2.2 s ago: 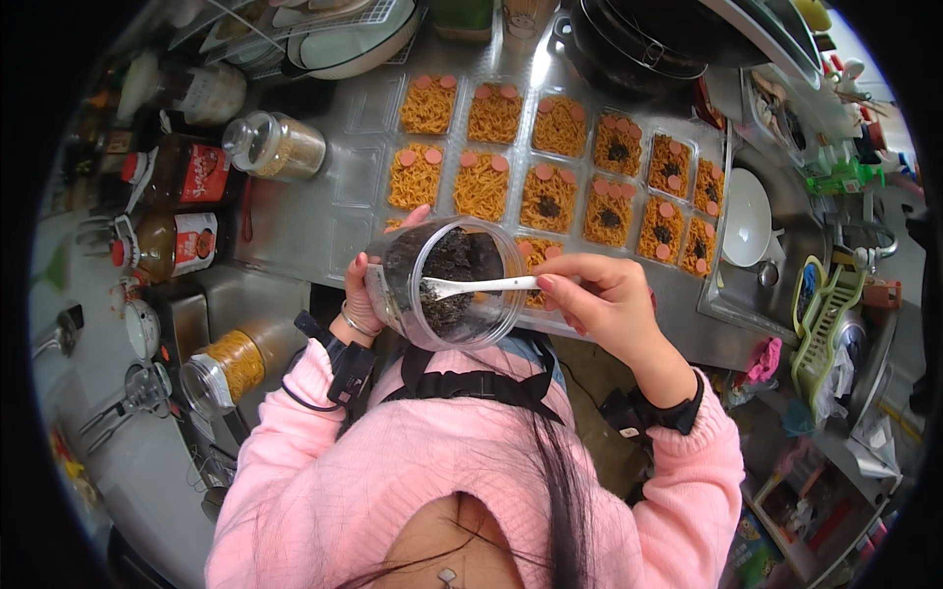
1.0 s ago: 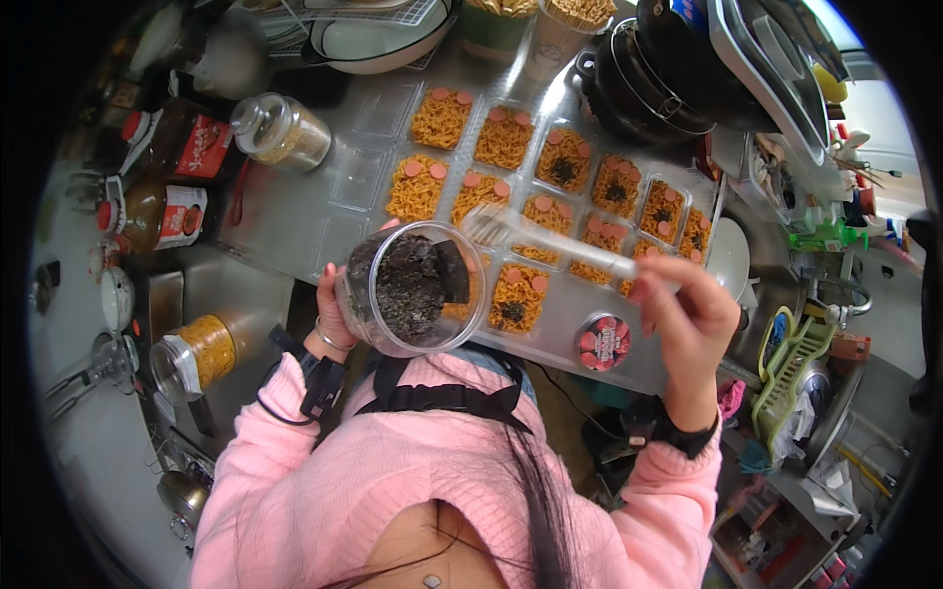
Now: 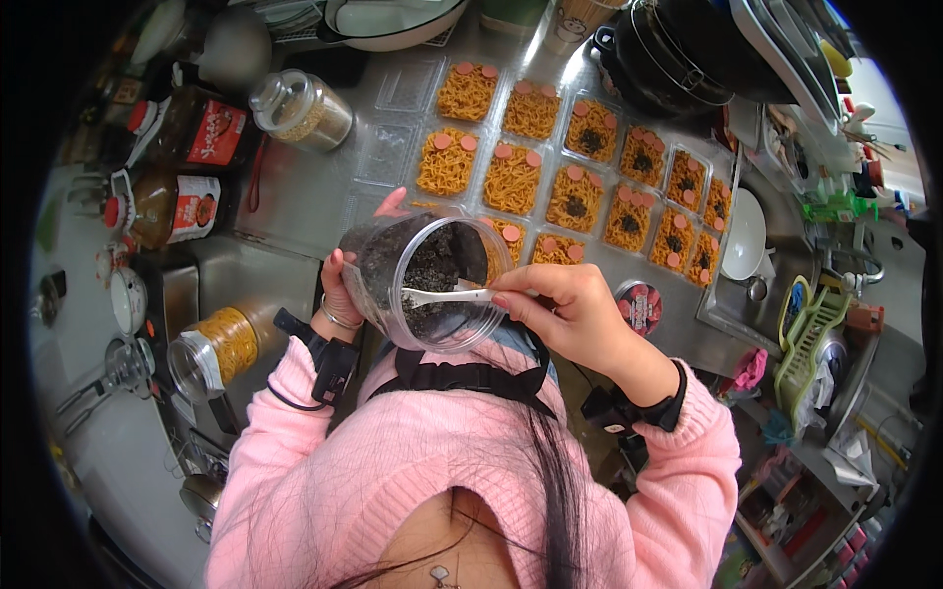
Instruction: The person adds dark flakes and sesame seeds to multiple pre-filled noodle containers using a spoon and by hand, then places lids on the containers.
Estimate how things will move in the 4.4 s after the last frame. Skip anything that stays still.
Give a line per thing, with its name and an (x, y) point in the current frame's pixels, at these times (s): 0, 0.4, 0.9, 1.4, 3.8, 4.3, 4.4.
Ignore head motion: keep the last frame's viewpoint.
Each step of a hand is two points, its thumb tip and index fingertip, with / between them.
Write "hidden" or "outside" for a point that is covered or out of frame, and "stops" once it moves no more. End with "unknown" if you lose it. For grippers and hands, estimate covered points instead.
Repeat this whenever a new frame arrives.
clear plastic jar of dark seaweed flakes: (427, 277) (426, 269) (443, 275) (440, 259) (394, 237) (374, 260) (370, 260)
long white spoon: (454, 296) (469, 275) (463, 271) (510, 248) (449, 206) (499, 96) (496, 94)
left hand: (331, 248)/(403, 194) (331, 237)/(402, 192) (359, 237)/(425, 191) (342, 223)/(420, 189) (302, 224)/(364, 200) (288, 249)/(346, 221) (284, 250)/(342, 220)
right hand: (500, 303)/(498, 291) (535, 270)/(527, 262) (512, 276)/(506, 266) (577, 251)/(567, 244) (538, 193)/(524, 190) (535, 113)/(536, 106) (526, 111)/(529, 104)

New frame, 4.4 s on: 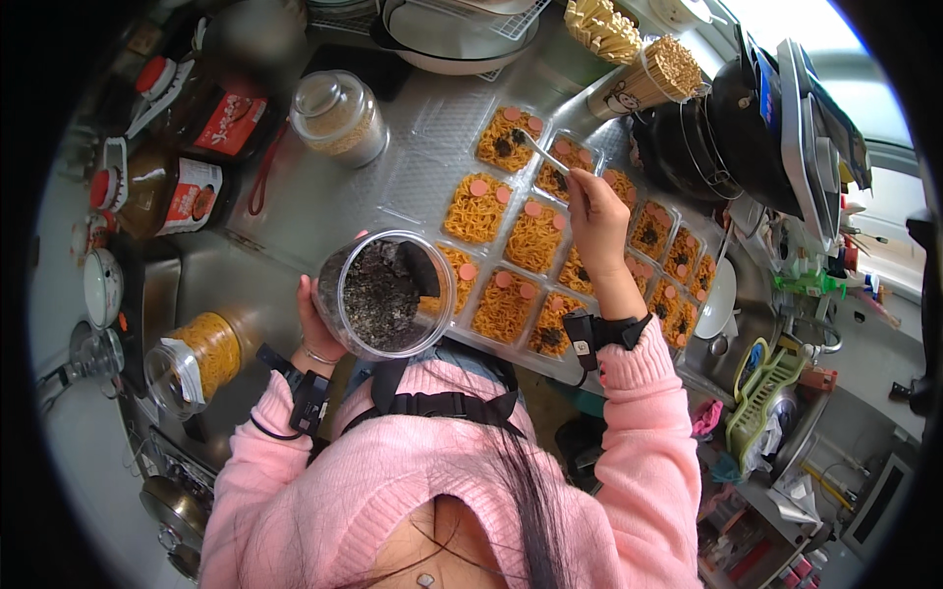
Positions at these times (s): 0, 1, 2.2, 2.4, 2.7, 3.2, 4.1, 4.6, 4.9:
clear plastic jar of dark seaweed flakes: (385, 294) (398, 320) (363, 279) (369, 280) (381, 308) (395, 310) (384, 282) (402, 300) (402, 336)
long white spoon: (545, 155) (420, 344) (516, 234) (518, 236) (421, 328) (426, 338) (575, 265) (517, 327) (425, 360)
left hand: (293, 270)/(358, 247) (311, 280)/(389, 230) (281, 267)/(331, 248) (291, 262)/(337, 253) (293, 271)/(365, 229) (309, 270)/(383, 234) (303, 252)/(352, 247) (314, 260)/(385, 226) (322, 292)/(399, 233)
right hand: (570, 179)/(574, 173) (457, 357)/(453, 347) (546, 270)/(547, 256) (557, 284)/(561, 266) (459, 361)/(457, 342) (474, 350)/(471, 336) (597, 301)/(603, 292) (590, 366)/(588, 351) (464, 399)/(455, 378)

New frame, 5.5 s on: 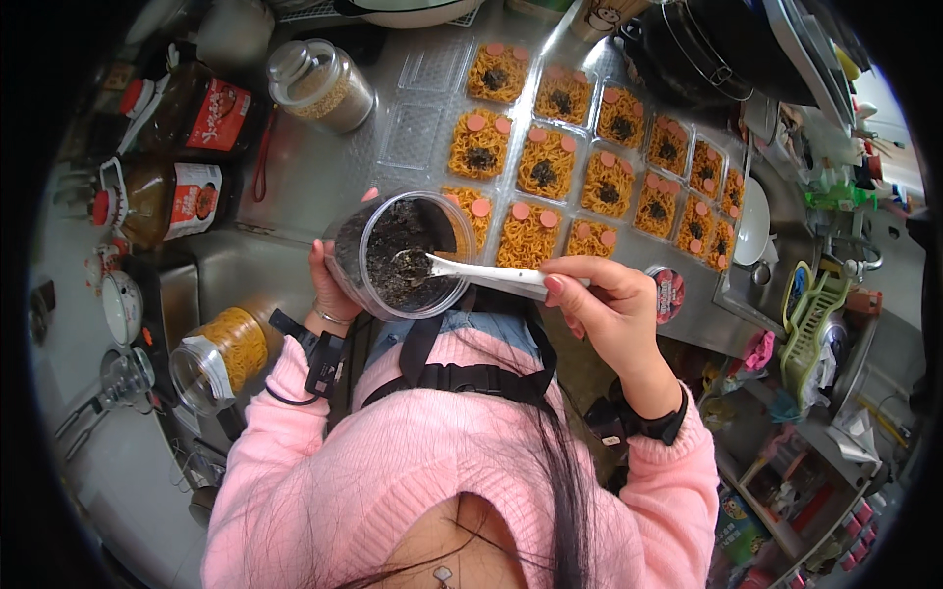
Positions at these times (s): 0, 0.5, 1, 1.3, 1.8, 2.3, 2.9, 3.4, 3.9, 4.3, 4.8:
clear plastic jar of dark seaweed flakes: (402, 255) (354, 249) (356, 246) (387, 259) (415, 283) (433, 272) (441, 270) (390, 248) (392, 246) (397, 245) (410, 268)
long white spoon: (479, 272) (509, 245) (503, 243) (485, 277) (428, 308) (492, 281) (512, 283) (586, 278) (573, 270) (568, 275) (538, 314)
left hand: (305, 233)/(378, 194) (277, 258)/(326, 228) (277, 256)/(323, 226) (293, 245)/(359, 206) (316, 253)/(388, 200) (340, 237)/(416, 198) (343, 233)/(427, 197) (299, 239)/(354, 215) (303, 238)/(351, 221) (309, 233)/(359, 220) (319, 264)/(374, 239)
right hand: (550, 282)/(542, 269) (553, 273)/(554, 259) (547, 269)/(549, 254) (564, 301)/(559, 286) (465, 317)/(463, 303) (546, 298)/(544, 282) (573, 298)/(568, 285) (634, 312)/(634, 299) (606, 303)/(606, 293) (594, 314)/(598, 300) (612, 349)/(610, 335)

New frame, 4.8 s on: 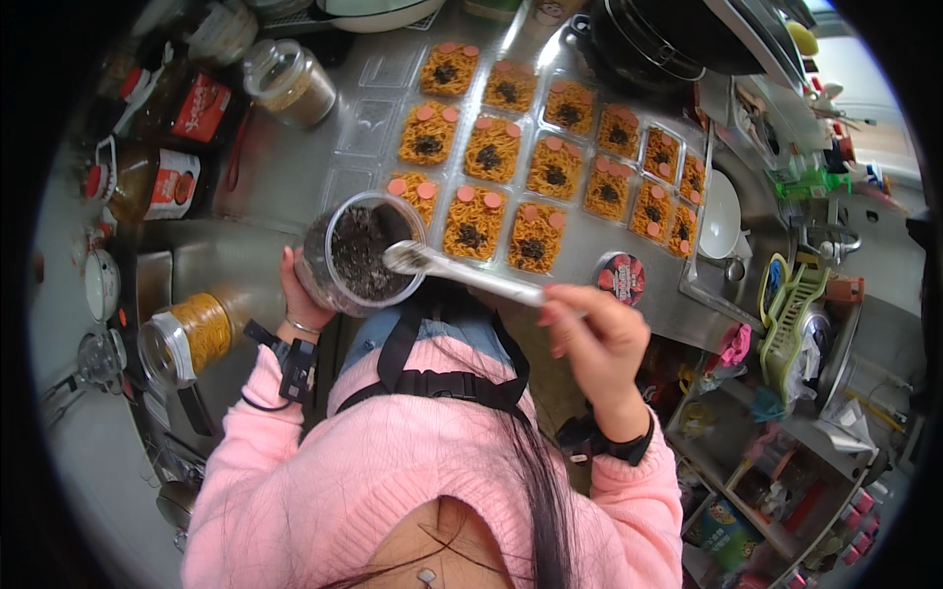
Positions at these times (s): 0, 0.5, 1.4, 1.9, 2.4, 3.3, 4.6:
clear plastic jar of dark seaweed flakes: (362, 253) (365, 342) (431, 310) (397, 341) (378, 337) (257, 450) (152, 406)
long white spoon: (467, 275) (380, 417) (426, 344) (402, 328) (377, 329) hidden (143, 406)
round lid with red and black label: (620, 278) (620, 278) (620, 278) (606, 269) (454, 407) (238, 498) (122, 390)
left hand: (278, 246)/(331, 226) (322, 321)/(401, 288) (348, 304)/(415, 272) (313, 338)/(371, 299) (290, 346)/(353, 297) (224, 379)/(268, 380) (146, 415)/(142, 356)
right hand: (548, 312)/(545, 297) (427, 469)/(410, 457) (489, 397)/(482, 365) (579, 291)/(624, 247) (460, 439)/(442, 339) (299, 509)/(262, 534) (157, 456)/(96, 380)

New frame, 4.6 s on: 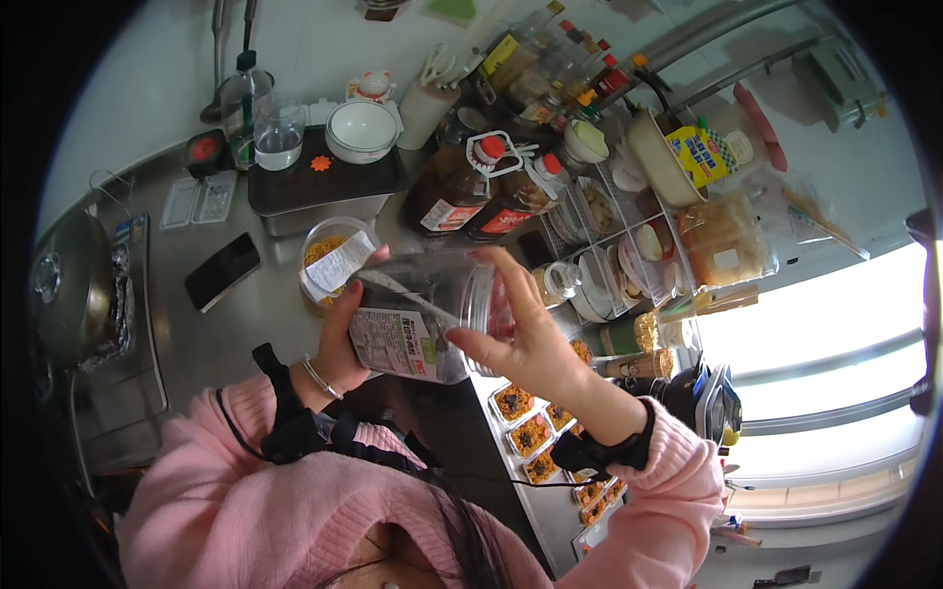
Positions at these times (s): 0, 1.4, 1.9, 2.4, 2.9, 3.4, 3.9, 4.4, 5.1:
clear plastic jar of dark seaweed flakes: (427, 315) (354, 39) (301, 74) (313, 89) stops
long white spoon: (413, 297) (342, 43) hidden hidden hidden hidden hidden hidden hidden
round lid with red and black label: (498, 309) (388, 12) (315, 60) stops
white paper receipt: (337, 262) (337, 262) (337, 262) (337, 262) (333, 278) (323, 251) (401, 275) stops
clear round tub of yellow noodles: (337, 268) (337, 268) (337, 268) (337, 268) (337, 268) (337, 268) (324, 249) stops
left hand: (345, 274)/(398, 260) (256, 257)/(261, 260) (206, 260)/(241, 261) (222, 255)/(239, 256) (261, 273)/(275, 275) (292, 291)/(294, 260) (301, 287)/(288, 267) (297, 312)/(304, 300) (286, 324)/(291, 315)
right hand: (443, 355)/(472, 250) (367, 45)/outside (316, 92)/(308, 42) (306, 89)/(311, 42) (349, 276)/(338, 264) (372, 245)/(371, 238) (486, 264)/(494, 259) (384, 366)/(385, 356) (362, 364)/(363, 356)

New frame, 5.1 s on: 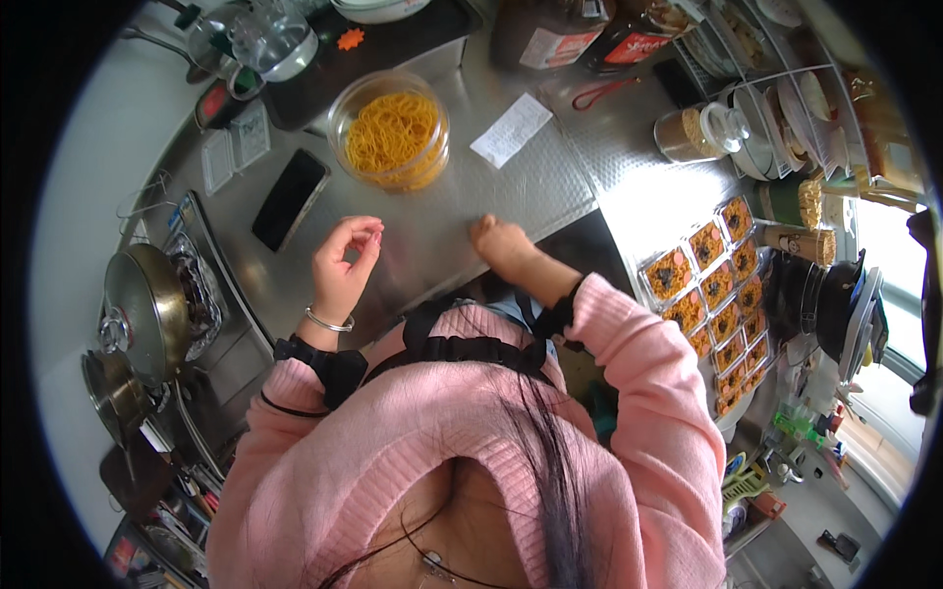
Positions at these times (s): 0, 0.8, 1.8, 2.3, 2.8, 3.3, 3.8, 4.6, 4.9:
glass jar of sesame seeds: (694, 134) (694, 134) (588, 155) (406, 329) (420, 346) (413, 334) (414, 343) (422, 336) (403, 330)
clear glass jar lid with knob: (723, 127) (723, 127) (616, 144) (435, 331) (448, 371) (422, 342) (425, 372) (492, 356) (525, 200)
left hand: (372, 237)/(375, 225) (370, 245)/(378, 239) (461, 254)/(466, 235) (411, 265)/(463, 281) (410, 319)/(480, 307) (417, 293)/(456, 284) (407, 325)/(477, 293) (372, 338)/(472, 287) (345, 395)/(424, 274)
right hand: (483, 245)/(483, 234) (416, 83)/(406, 72) (600, 137)/(620, 121) (420, 348)/(442, 306) (466, 389)/(481, 343) (427, 325)/(460, 303) (440, 372)/(468, 344) (534, 343)/(542, 304) (522, 194)/(542, 175)

